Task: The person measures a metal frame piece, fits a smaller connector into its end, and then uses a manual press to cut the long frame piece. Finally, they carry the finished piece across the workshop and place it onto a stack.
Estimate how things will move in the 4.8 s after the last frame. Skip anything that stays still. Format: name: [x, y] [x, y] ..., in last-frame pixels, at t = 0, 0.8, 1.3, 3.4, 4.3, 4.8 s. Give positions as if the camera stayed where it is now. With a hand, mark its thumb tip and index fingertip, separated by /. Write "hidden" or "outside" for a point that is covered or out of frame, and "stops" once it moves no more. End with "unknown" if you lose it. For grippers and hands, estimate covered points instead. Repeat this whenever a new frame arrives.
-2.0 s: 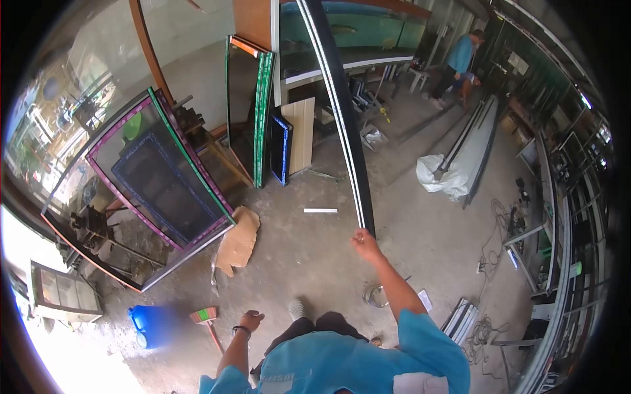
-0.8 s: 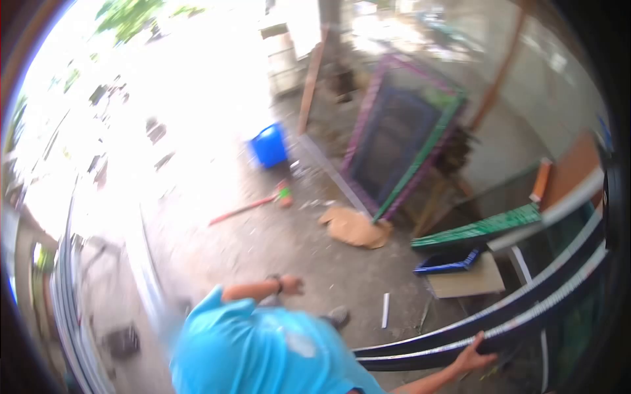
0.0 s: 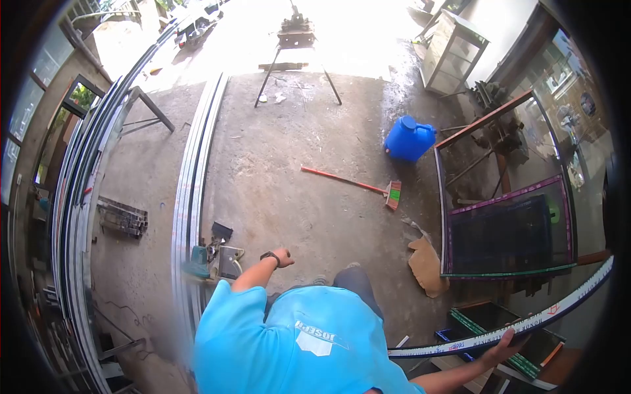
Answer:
long black aluminum frame piece: [518, 329] [358, 23] [274, 1] hidden outside outside
long metal lever of the manual press: [293, 5] [293, 5] [293, 5] hidden outside outside
left hand: [293, 262]/[288, 256] [235, 176]/[231, 180] [199, 116]/[197, 120] unknown
right hand: [513, 331]/[532, 319] [346, 36]/[359, 32] [264, 10]/[276, 6] unknown

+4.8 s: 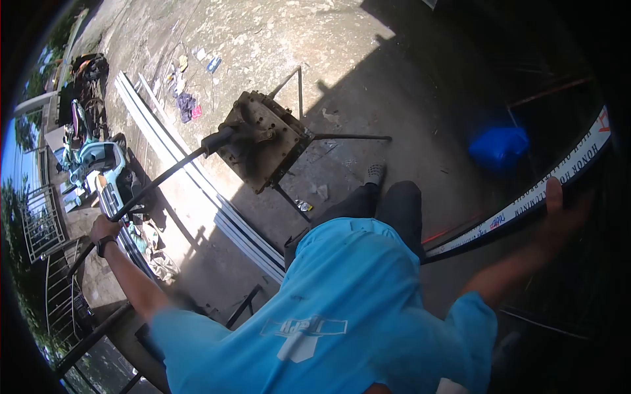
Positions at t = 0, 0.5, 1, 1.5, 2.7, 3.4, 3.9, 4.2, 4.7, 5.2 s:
long black aluminum frame piece: [552, 187] outside hidden hidden [165, 57] [185, 72] [195, 73] [200, 78] stops
long metal lever of the manual press: [138, 197] [166, 203] [178, 171] [173, 171] [186, 144] stops
left hand: [120, 224]/[109, 222] [160, 250]/[147, 263] [177, 223]/[158, 248] [173, 181]/[155, 212] [158, 90]/[162, 119] [178, 100]/[189, 100] [196, 104]/[205, 102] [212, 107]/[224, 106] [214, 107]/[224, 106] [217, 111]/[226, 110]

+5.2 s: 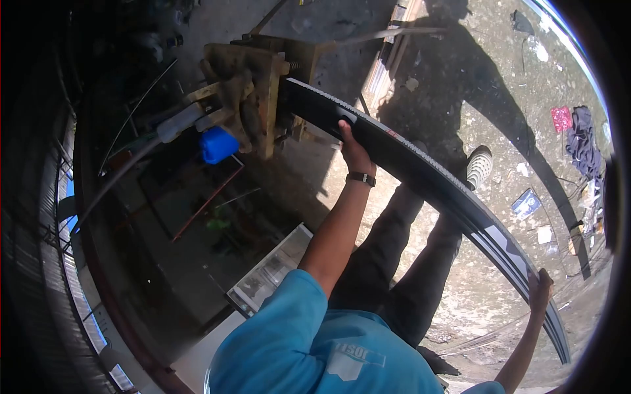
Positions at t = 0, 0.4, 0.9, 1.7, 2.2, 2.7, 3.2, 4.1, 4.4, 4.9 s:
long black aluminum frame piece: [454, 202] [452, 194] [463, 194] [476, 201] [485, 217] [489, 217] [507, 238] hidden hidden hidden
long metal lever of the manual press: [113, 179] [113, 179] [113, 179] [153, 239] [239, 247] [243, 240] [124, 238] [124, 225] [141, 266] [141, 266]
left hand: [336, 123]/[353, 117] [334, 131]/[344, 130] [115, 239]/[101, 232] [155, 296]/[157, 283] [258, 270]/[257, 278] [255, 271]/[251, 271] [118, 280]/[109, 271] [79, 248]/[74, 247] unknown
right hand: [530, 277]/[540, 273] [538, 265]/[548, 259] [540, 266]/[546, 271] [541, 263]/[546, 273] [539, 272]/[542, 284] [538, 272]/[544, 282] [556, 306]/[560, 311] unknown

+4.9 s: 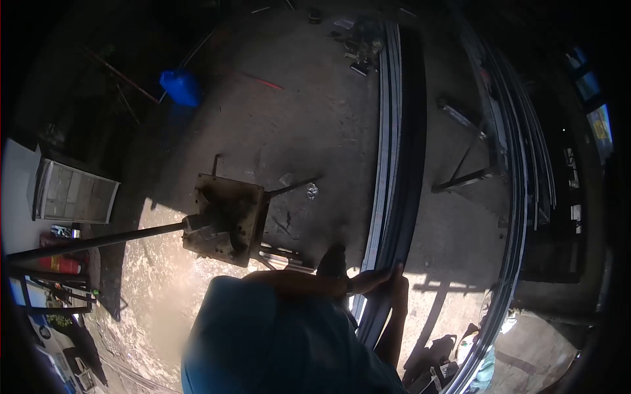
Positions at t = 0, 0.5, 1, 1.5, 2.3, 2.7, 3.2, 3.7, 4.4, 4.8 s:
long black aluminum frame piece: [399, 231] [403, 153] [410, 128] [423, 100] [458, 70] [450, 67] [480, 68] [475, 84] [455, 58] [427, 59]
short black aluminum profile piece: hidden hidden [493, 92] [493, 92] [493, 92] [493, 92] [493, 92] [494, 97] [472, 41] [435, 38]
left hand: [391, 273]/[390, 280] [414, 183]/[414, 198] [392, 97]/[401, 111] [409, 74]/[406, 65] [394, 51]/[387, 51] [415, 41]/[407, 41] [463, 49]/[455, 50] [446, 52]/[439, 52] [458, 53]/[448, 58] [484, 70]/[477, 74]
right hand: [399, 266]/[386, 282] [423, 227]/[415, 235] [424, 137]/[427, 150] [430, 105]/[434, 119] [501, 87]/[517, 100] [506, 77]/[508, 86] [504, 82]/[498, 82] [497, 91]/[494, 93] [475, 38]/[476, 39] [444, 32]/[440, 39]

